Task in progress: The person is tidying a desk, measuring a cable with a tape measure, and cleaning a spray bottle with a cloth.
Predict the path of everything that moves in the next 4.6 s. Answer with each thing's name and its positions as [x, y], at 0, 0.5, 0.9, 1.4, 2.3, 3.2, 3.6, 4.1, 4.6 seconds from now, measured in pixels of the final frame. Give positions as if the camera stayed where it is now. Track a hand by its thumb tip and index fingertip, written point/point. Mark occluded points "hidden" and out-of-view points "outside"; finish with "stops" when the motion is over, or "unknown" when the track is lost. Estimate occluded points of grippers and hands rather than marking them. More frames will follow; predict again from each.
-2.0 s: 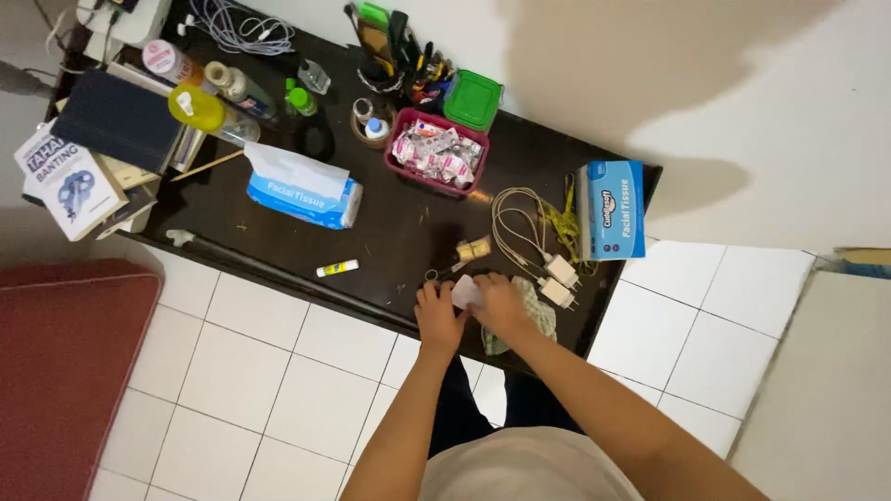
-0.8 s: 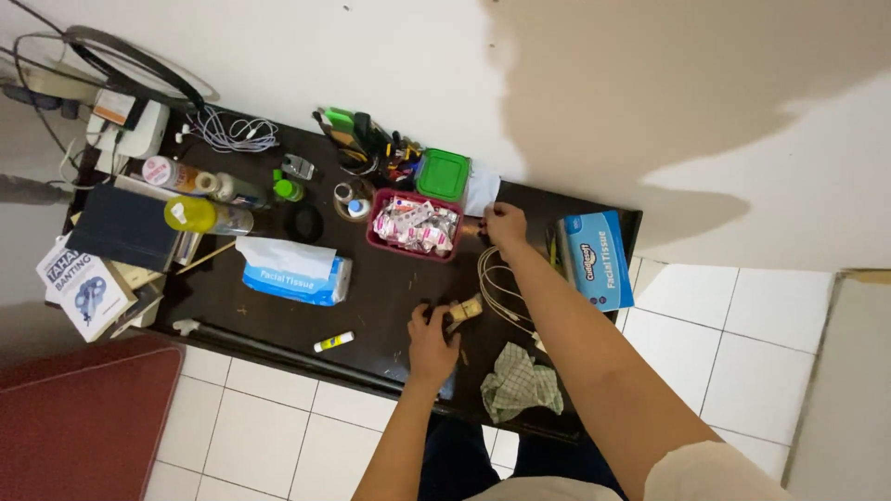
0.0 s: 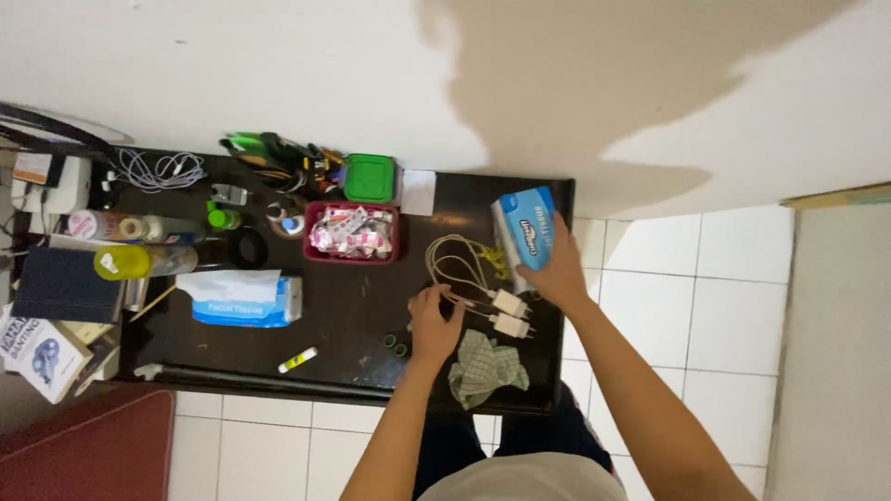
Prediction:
sealed blue tissue pack: [528, 234] [501, 265] [570, 223] [518, 191] [530, 192] [519, 208] stops
opened blue tissue pack: [242, 299] [242, 299] [242, 299] [242, 299] [242, 299] [242, 299] [247, 295] [375, 331] [525, 216]
left hand: [459, 301]/[449, 287] [510, 228]/[465, 247] [549, 274]/[514, 231] [514, 293]/[503, 268] [507, 231]/[475, 209] [283, 369]/[274, 358] [275, 395]/[267, 384] [336, 364]/[311, 341] [489, 241]/[459, 214]
right hand: [516, 267]/[555, 210] [556, 258]/[530, 263] [612, 222]/[633, 224] [543, 192]/[571, 185] [568, 205]/[583, 196] [284, 305]/[304, 298] [287, 306]/[296, 300] [427, 336]/[436, 326] [570, 248]/[594, 219]

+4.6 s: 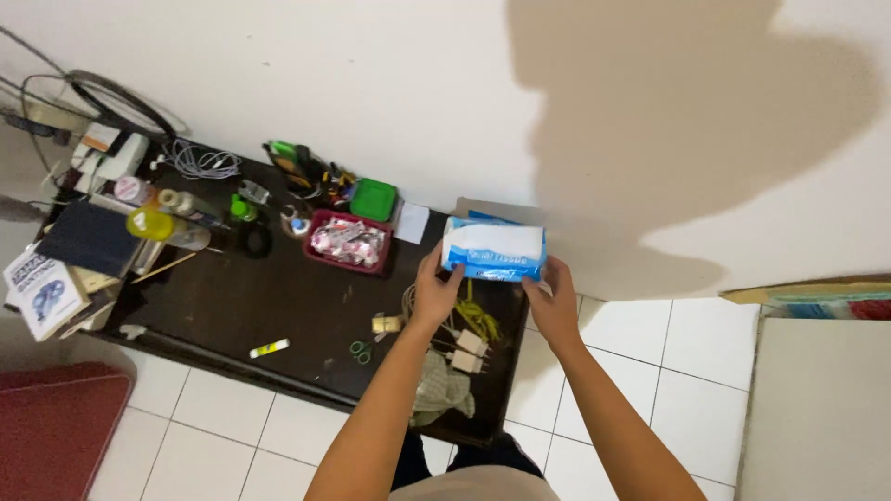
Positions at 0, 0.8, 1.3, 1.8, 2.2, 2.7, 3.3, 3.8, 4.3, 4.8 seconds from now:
opened blue tissue pack: [494, 249] [509, 230] stops
yellow tape measure: [476, 315] [477, 309] [437, 306] [408, 317] [348, 343] [274, 367] [221, 387] [199, 383] [212, 385] [217, 399]
green checkered cloth: [443, 390] [443, 390] [417, 370] [401, 377] stops
left hand: [461, 261]/[442, 238] [476, 313]/[461, 298] [411, 376]/[393, 357] [396, 356]/[387, 332] [315, 355]/[317, 349] [216, 396]/[213, 389] [160, 415]/[173, 406] [140, 448]/[146, 424] outside [118, 449]/[154, 449]
right hand: [522, 275]/[547, 259] [496, 324]/[497, 303] [438, 336]/[438, 324] [385, 346]/[378, 343] [354, 353]/[350, 358] [266, 383]/[261, 405] [153, 461]/[124, 445] [133, 413]/[121, 415] [143, 373]/[141, 373] [112, 467]/[114, 463]

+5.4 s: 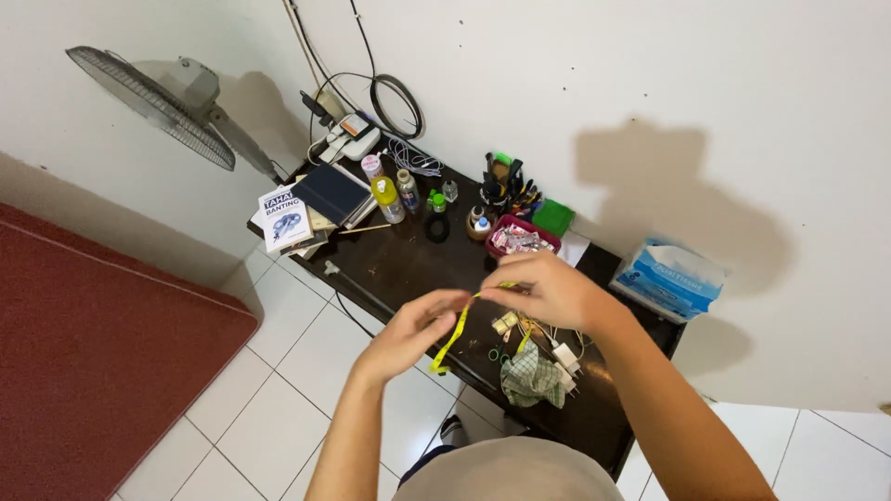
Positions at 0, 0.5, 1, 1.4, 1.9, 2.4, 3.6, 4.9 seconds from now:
yellow tape measure: [459, 323] [436, 272] [428, 300] [438, 307] [455, 393] [471, 325] [431, 312] [429, 323]
left hand: [455, 313]/[470, 296] [398, 244]/[407, 271] [378, 262]/[379, 298] [395, 290]/[390, 309] [470, 305]/[486, 317] [456, 320]/[457, 359] [393, 291]/[417, 295] [326, 299]/[316, 289]
right hand: [488, 295]/[481, 299] [460, 286]/[458, 307] [466, 307]/[474, 338] [486, 303]/[507, 328] [466, 336]/[493, 348] [490, 314]/[506, 336] [449, 306]/[468, 323] [480, 331]/[466, 340]

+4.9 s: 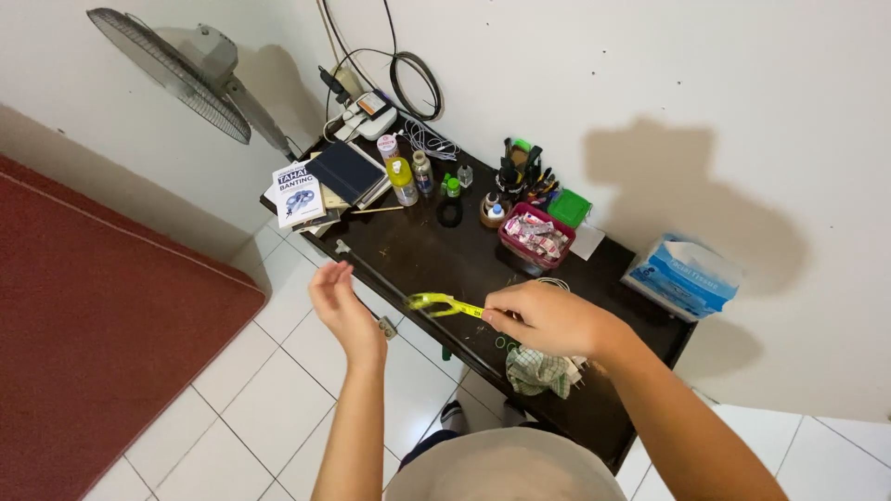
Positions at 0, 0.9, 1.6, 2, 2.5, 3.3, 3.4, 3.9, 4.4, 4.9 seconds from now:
yellow tape measure: [445, 305] [483, 301] [478, 277] [475, 284] [473, 292] [457, 288] [441, 299] [443, 315] [431, 317] [470, 323]
left hand: [343, 276]/[333, 266] [467, 305]/[469, 328] [460, 285]/[469, 296] [471, 289]/[475, 303] [456, 294]/[470, 300] [391, 275]/[429, 292] [360, 280]/[396, 292] [345, 268]/[374, 286] [322, 280]/[346, 293] [450, 272]/[459, 271]
right hand: [497, 315]/[482, 324] [504, 293]/[500, 292] [482, 290]/[497, 289] [492, 279]/[496, 279] [466, 300]/[483, 306] [461, 298]/[459, 305] [465, 304]/[460, 302] [464, 308]/[460, 350] [475, 318]/[495, 346] [471, 325]/[502, 350]

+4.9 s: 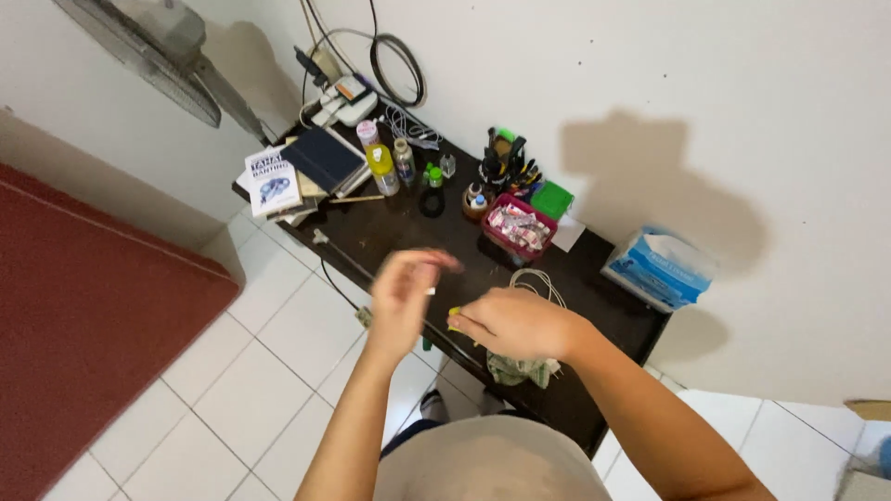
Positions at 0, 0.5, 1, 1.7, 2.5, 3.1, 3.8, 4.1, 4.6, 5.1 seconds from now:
yellow tape measure: [455, 316] [498, 307] [447, 264] [433, 297] [413, 300] [430, 374] [449, 290] [448, 281] [453, 289] [440, 293]
left hand: [436, 264]/[445, 262] [484, 300]/[480, 353] [443, 273]/[464, 290] [346, 258]/[376, 267] [345, 248]/[314, 248] [457, 310]/[496, 352] [468, 297]/[454, 317] [471, 274]/[466, 326] [494, 307]/[472, 337] [486, 312]/[467, 323]
right hand: [457, 318]/[487, 343] [488, 306]/[502, 317] [473, 278]/[471, 273] [464, 283]/[448, 273] [466, 299]/[487, 327] [462, 327]/[476, 328] [491, 276]/[482, 276] [476, 269]/[480, 271] [463, 266]/[461, 264] [465, 297]/[442, 272]

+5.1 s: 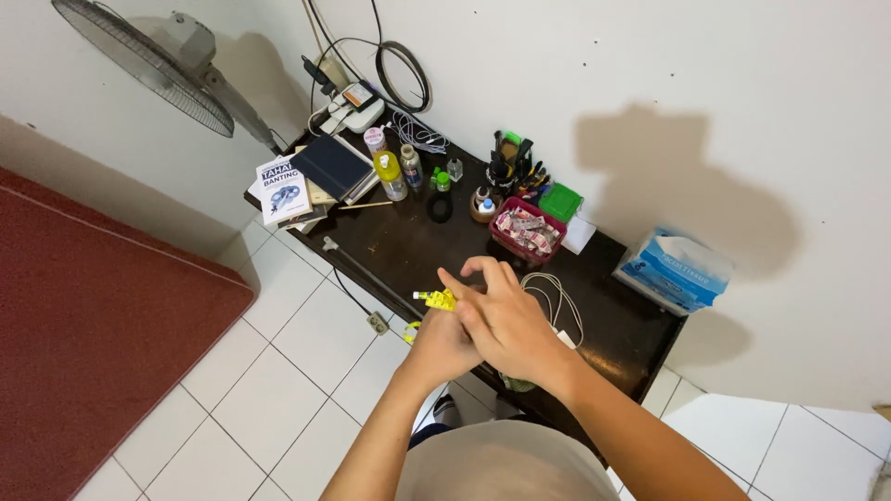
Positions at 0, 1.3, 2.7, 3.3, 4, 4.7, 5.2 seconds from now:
yellow tape measure: [440, 301] [572, 321] [635, 296] stops
white chargers with coiled cables: [557, 309] [557, 309] [557, 309] [557, 309] [550, 312] [555, 293] [548, 244]
left hand: [487, 318]/[469, 329] [521, 250]/[527, 282] [613, 311]/[602, 287] [563, 336]/[562, 318] [482, 353]/[486, 348] [548, 298]/[543, 296] [542, 248]/[548, 270]
right hand: [462, 305]/[440, 280] [590, 314]/[587, 347] [661, 320]/[657, 301] [640, 330]/[640, 316] [551, 366]/[553, 329] [518, 345]/[538, 318] [563, 281]/[586, 243]

